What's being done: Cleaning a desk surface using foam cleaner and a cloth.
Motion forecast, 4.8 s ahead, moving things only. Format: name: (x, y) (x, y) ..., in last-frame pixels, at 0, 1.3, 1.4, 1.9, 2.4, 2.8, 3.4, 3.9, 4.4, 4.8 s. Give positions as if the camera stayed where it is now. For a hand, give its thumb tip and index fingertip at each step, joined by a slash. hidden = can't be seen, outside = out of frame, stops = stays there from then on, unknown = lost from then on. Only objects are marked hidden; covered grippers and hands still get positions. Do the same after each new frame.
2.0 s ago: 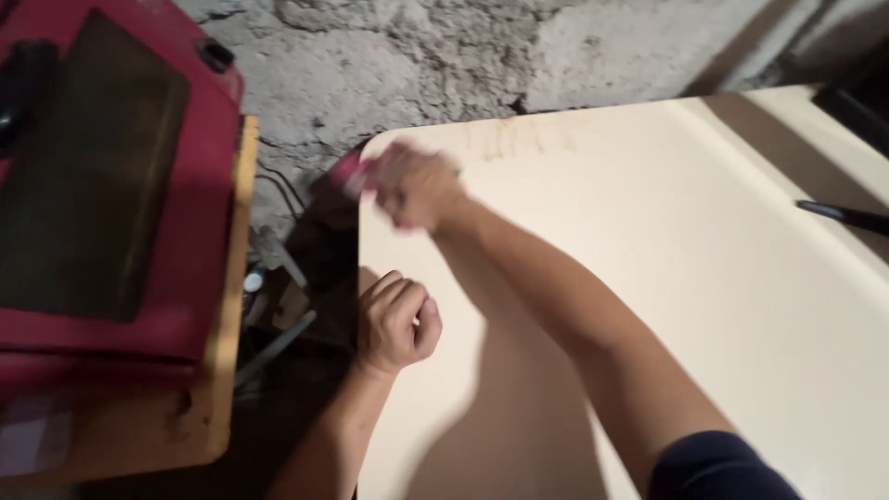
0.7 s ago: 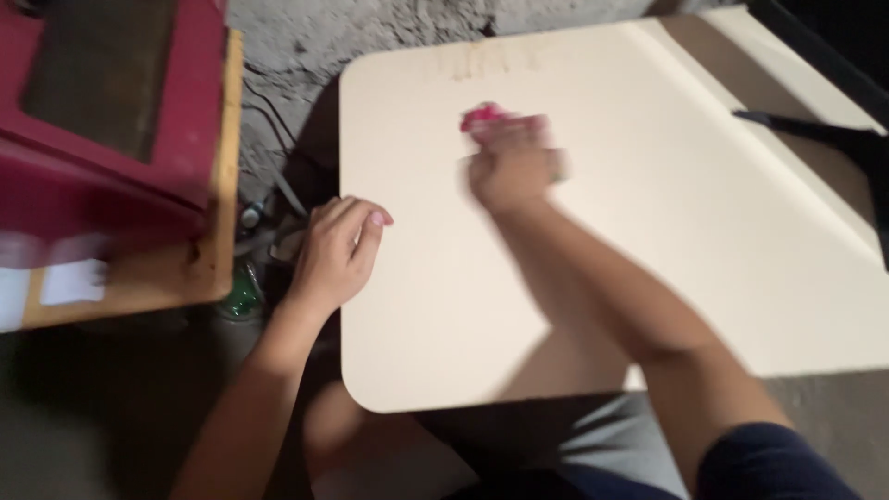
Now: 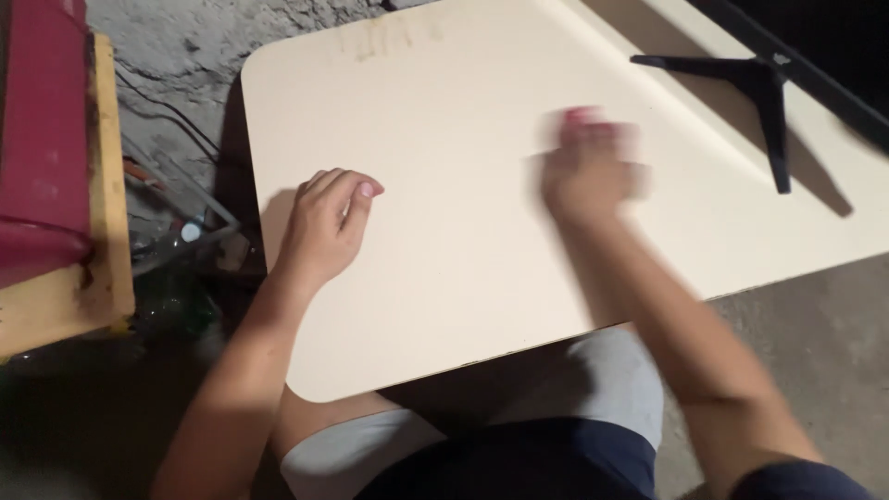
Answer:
pink floral cloth: (589, 133) (746, 143) (711, 129) (729, 253) (688, 261) (406, 325) (657, 200) (624, 204) stops
black computer monitor: (820, 49) (820, 49) (820, 49) (820, 49) (820, 49) (820, 49) (820, 49) (820, 49) (820, 49) outside
left hand: (368, 186)/(373, 194) (603, 196)/(600, 205) (596, 197)/(595, 207) (611, 194)/(608, 205) (585, 194)/(583, 202) (542, 193)/(545, 199) (522, 148)/(521, 160) outside outside outside
right hand: (553, 169)/(565, 136) (766, 143)/(774, 128) (718, 143)/(720, 129) (775, 285)/(762, 270) (768, 261)/(749, 251) (414, 336)/(410, 322) (646, 204)/(660, 174) outside outside outside

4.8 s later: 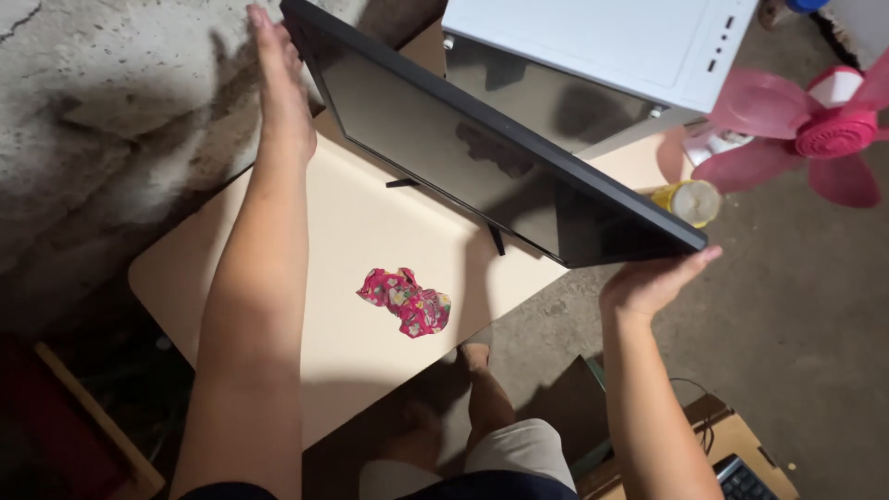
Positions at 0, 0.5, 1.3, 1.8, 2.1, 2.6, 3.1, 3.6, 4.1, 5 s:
pink floral cloth: (406, 300) (406, 300) (406, 300) (406, 300) (406, 300) (406, 300) (406, 300) (406, 300) (369, 317) (407, 227)
black computer monitor: (479, 153) (449, 176) (156, 282) (58, 399) (27, 442) (46, 427) (54, 425) (174, 313) stops
left hand: (261, 33)/(266, 14) (224, 91)/(229, 77) outside outside outside outside outside (222, 479)/(242, 464) (284, 364)/(284, 360) (436, 254)/(416, 225)
right hand: (716, 257)/(691, 208) (686, 256)/(657, 197) (272, 131)/(252, 104) unknown

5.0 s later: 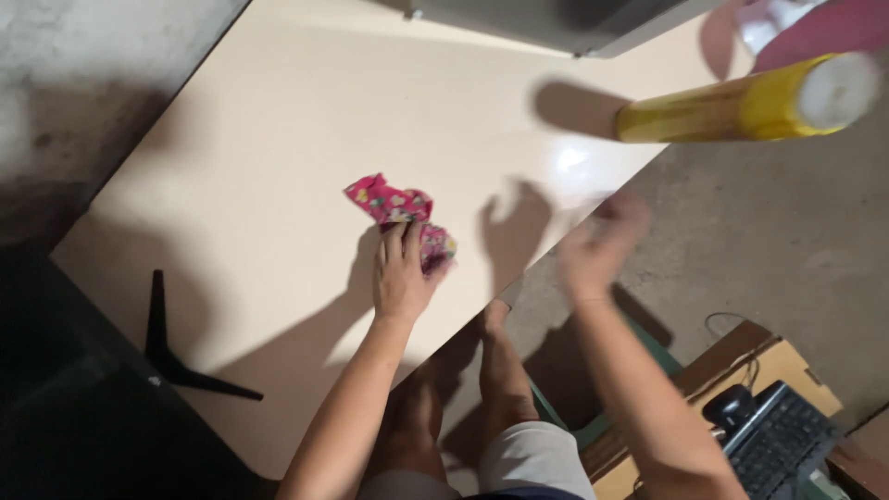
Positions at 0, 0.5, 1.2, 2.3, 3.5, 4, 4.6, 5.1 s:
pink floral cloth: (403, 215) (418, 175) (546, 146) (470, 175) (437, 178) stops
yellow foam cleaner spray can: (708, 111) (656, 127) (549, 252) (589, 259) (535, 259) (551, 248) (546, 240) (572, 235)
yellow can cap with brush top: (813, 96) (817, 84) (637, 207) hidden (377, 238) (355, 229) (542, 227) (566, 239)
left hand: (445, 258)/(418, 221) (457, 197)/(437, 173) (661, 245)/(636, 137) (443, 203)/(457, 156) (379, 201)/(370, 199) (345, 195)/(345, 201) (569, 232)/(535, 176) (602, 267)/(569, 199)
right hand: (567, 218)/(612, 199) (732, 100)/(870, 60) (601, 266)/(600, 198) (591, 256)/(617, 172) (497, 269)/(497, 223) (514, 261)/(518, 217) (535, 273)/(629, 146) (558, 273)/(577, 162)

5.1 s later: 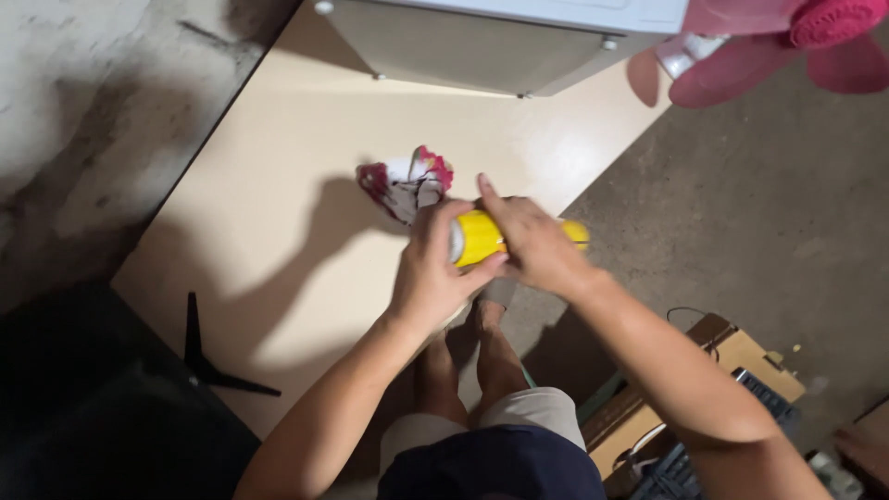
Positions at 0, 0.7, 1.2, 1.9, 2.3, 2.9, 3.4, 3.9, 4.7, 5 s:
pink floral cloth: (406, 183) (406, 183) (406, 183) (406, 183) (457, 172) (399, 157) (375, 236) (360, 291) (264, 190) (224, 148)
yellow foam cleaner spray can: (528, 237) (222, 324) (229, 326) (222, 357) stops
yellow can cap with brush top: (472, 239) (169, 368) (173, 370) (167, 407) stops
left hand: (502, 259)/(467, 209) (186, 367)/(117, 351) (187, 372)/(114, 353) (392, 225)/(381, 215) (428, 176)/(425, 161) (341, 224)/(337, 200) (263, 216)/(263, 200) (257, 217)/(261, 204) (268, 227)/(274, 228) (268, 225)/(273, 228)
right hand: (491, 268)/(485, 179) (190, 364)/(124, 315) (198, 373)/(140, 331) (510, 178)/(494, 187) (473, 181)/(472, 177) (385, 185)/(392, 142) (381, 250)/(366, 244) (374, 271)/(355, 268) (250, 133)/(237, 105) (264, 133)/(254, 119)

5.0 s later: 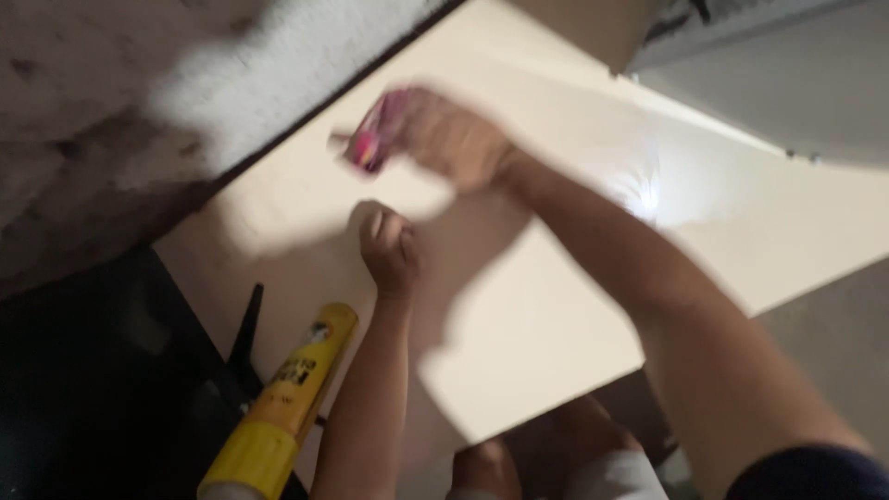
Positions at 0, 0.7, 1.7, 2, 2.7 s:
pink floral cloth: (385, 128) (656, 165) (584, 332) (670, 220) (616, 257)
left hand: (406, 232)/(408, 236) (403, 217)/(408, 216) (458, 235)/(458, 236) (530, 247)/(533, 249) (647, 284)/(651, 287)
right hand: (438, 121)/(430, 101) (634, 228)/(640, 205) (648, 360)/(618, 346) (680, 285)/(690, 264) (688, 325)/(682, 305)

